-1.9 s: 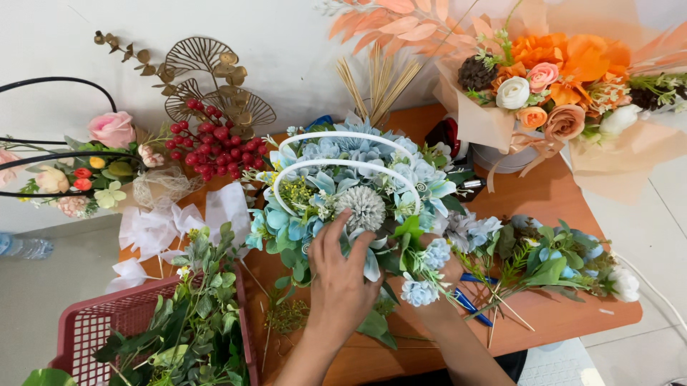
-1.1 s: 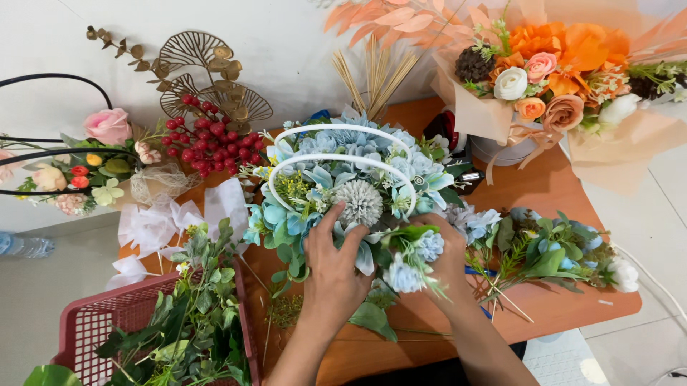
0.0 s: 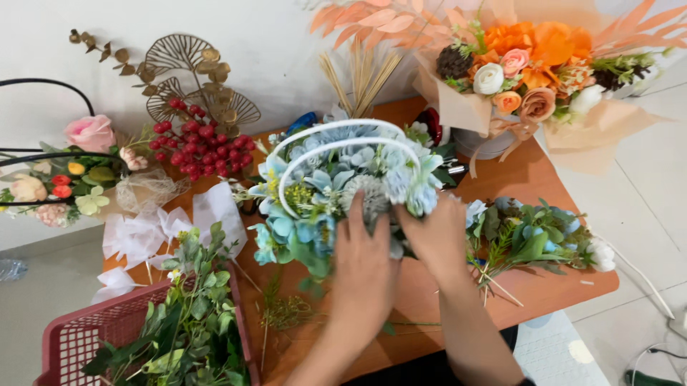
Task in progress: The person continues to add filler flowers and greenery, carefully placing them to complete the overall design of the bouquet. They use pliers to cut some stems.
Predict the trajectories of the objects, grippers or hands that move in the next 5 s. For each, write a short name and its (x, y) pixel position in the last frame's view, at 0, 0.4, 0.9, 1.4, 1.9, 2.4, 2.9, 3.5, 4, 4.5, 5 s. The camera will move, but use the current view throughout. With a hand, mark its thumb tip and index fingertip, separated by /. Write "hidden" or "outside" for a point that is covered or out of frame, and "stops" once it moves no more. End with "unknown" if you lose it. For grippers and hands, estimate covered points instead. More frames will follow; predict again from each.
blue flower basket with white handles: (346, 195) (369, 192) (385, 215) (374, 212) (374, 213) (375, 213) (375, 217) (369, 218) (366, 219) (354, 217) (354, 217)
pale blue two-bloom flower sprig: (411, 184) (412, 240) (432, 241) (417, 225) (415, 238) (423, 258) (423, 244) (415, 246) (417, 239) (427, 239) (440, 239)
left hand: (390, 258)/(385, 217) (343, 188)/(294, 112) (356, 179)/(361, 207) (353, 185)/(349, 206) (359, 184)/(355, 203) (360, 184)/(356, 204) (359, 187)/(354, 202) (359, 187)/(353, 204) (362, 187)/(355, 206) (451, 257)/(472, 203) (425, 231)/(442, 225)
right hand: (397, 204)/(406, 197) (400, 232)/(413, 222) (402, 223)/(413, 216) (398, 220)/(404, 216) (407, 221)/(414, 218) (408, 218)/(415, 215) (417, 223)/(423, 222) (414, 227)/(424, 225) (412, 224)/(409, 227) (418, 223)/(415, 219) (417, 226)/(414, 231)

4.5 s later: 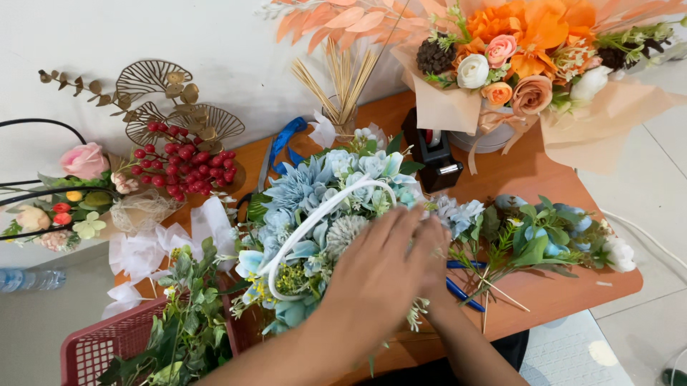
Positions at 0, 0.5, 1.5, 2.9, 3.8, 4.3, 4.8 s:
blue flower basket with white handles: (322, 234) (322, 234) (341, 244) (332, 250) stops
pale blue two-bloom flower sprig: (412, 249) (421, 252) (407, 255) (588, 268) (472, 266) (452, 260) (445, 253)
left hand: (418, 280)/(433, 225) (398, 247)/(416, 240) (327, 214)/(345, 179) (464, 372)/(476, 365) (428, 379)/outside (425, 367)/outside (426, 363)/(434, 385)
right hand: (404, 232)/(402, 226) (400, 235)/(399, 241) (395, 244)/(403, 226) (480, 346)/(461, 328) (445, 347)/(439, 335) (441, 347)/(420, 342) (443, 342)/(433, 349)

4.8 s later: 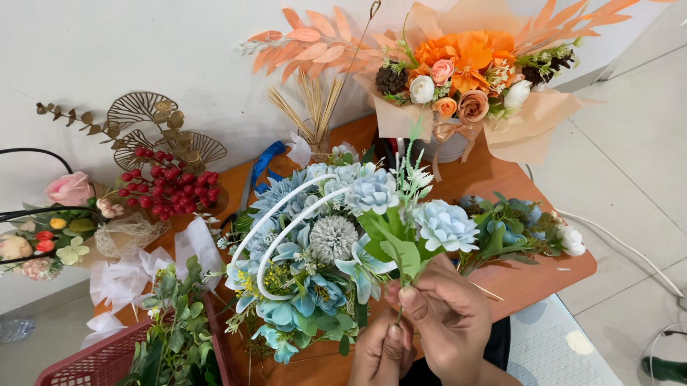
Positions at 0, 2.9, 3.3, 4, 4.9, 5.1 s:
pale blue two-bloom flower sprig: (406, 223) (457, 286) (526, 261) (533, 256) (465, 272) (463, 249)
left hand: (401, 326)/(411, 349) (405, 301)/(416, 312) (424, 298)/(442, 291) (405, 282)/(373, 228) (393, 296)/(375, 267) (393, 294)/(373, 265)
right hand: (405, 287)/(400, 301) (426, 377)/(428, 357) (454, 288)/(451, 286) (456, 240)/(458, 235) (400, 240)/(402, 238) (425, 250)/(409, 233)

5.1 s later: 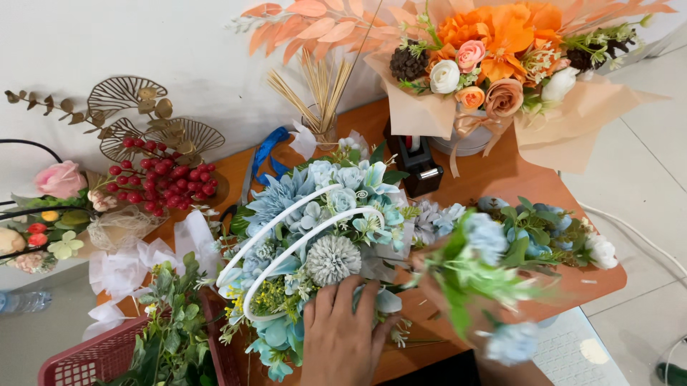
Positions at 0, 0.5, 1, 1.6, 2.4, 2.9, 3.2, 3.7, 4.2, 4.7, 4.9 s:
pale blue two-bloom flower sprig: (478, 277) (484, 283) (471, 278) (552, 306) (515, 284) (443, 273) (438, 272) (425, 261) (428, 258) (421, 258) (415, 259)
left hand: (395, 318)/(374, 284) (397, 319)/(375, 287) (393, 323)/(374, 287) (388, 315)/(368, 295) (396, 330)/(369, 302) (403, 328)/(374, 297) (403, 328)/(373, 291) (401, 327)/(370, 287) (399, 326)/(372, 293) (400, 328)/(369, 296) (395, 326)/(371, 291)
right hand: (433, 275)/(417, 250) (421, 261)/(418, 245) (405, 252)/(411, 248) (458, 290)/(465, 290) (432, 270)/(435, 264) (445, 253)/(417, 243) (444, 249)/(418, 238) (442, 245)/(425, 236) (442, 248)/(428, 236) (444, 256)/(434, 242) (444, 258)/(434, 243)

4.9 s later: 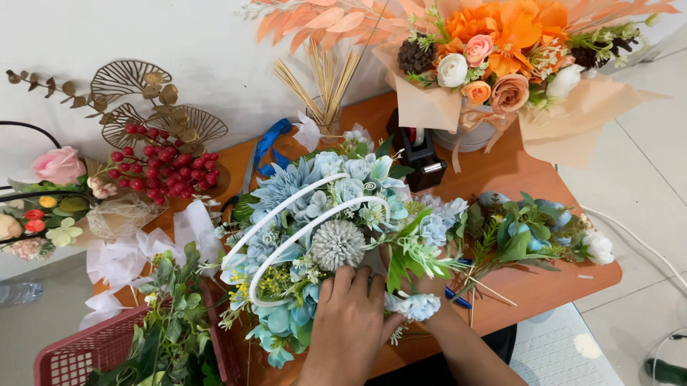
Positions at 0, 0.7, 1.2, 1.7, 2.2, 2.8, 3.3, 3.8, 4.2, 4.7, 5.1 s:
blue flower basket with white handles: (319, 242) (305, 232) (316, 246) (322, 249) (320, 255) (318, 255) (317, 255) (314, 253) stops
pale blue two-bloom flower sprig: (416, 255) (410, 249) (406, 235) (423, 256) (423, 244) (447, 250) (425, 228) (421, 236) (419, 229) (410, 223) (416, 220)
left hand: (400, 320)/(377, 284) (386, 316)/(359, 273) (292, 210)/(284, 188) (296, 218)/(293, 196) (296, 221)/(289, 201) (295, 220)/(287, 204) (299, 223)/(286, 203) (296, 223)/(284, 206) (297, 230)/(287, 204) (250, 164)/(266, 166) (274, 180)/(277, 198)
right hand: (445, 255)/(435, 240) (425, 259)/(420, 243) (398, 250)/(395, 228) (394, 251)/(383, 228) (394, 250)/(369, 240) (387, 247)/(381, 235) (377, 251)/(382, 235) (383, 261)/(379, 249) (374, 252)/(378, 239) (368, 245)/(388, 272) (373, 235)/(377, 258)

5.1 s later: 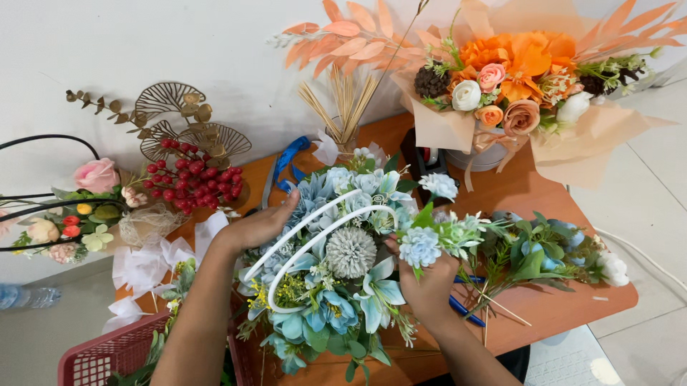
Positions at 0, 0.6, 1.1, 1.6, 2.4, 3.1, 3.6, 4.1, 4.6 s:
pale blue two-bloom flower sprig: (434, 227) (422, 243) (406, 236) (394, 238) (397, 243) (396, 236) stops
right hand: (392, 241)/(396, 263) (399, 279)/(407, 272) (393, 273)/(401, 268) (383, 269)/(391, 265) (392, 271)/(400, 270) (385, 271)/(394, 266) (382, 274)/(387, 267) (382, 274)/(384, 263) (384, 281)/(383, 267)

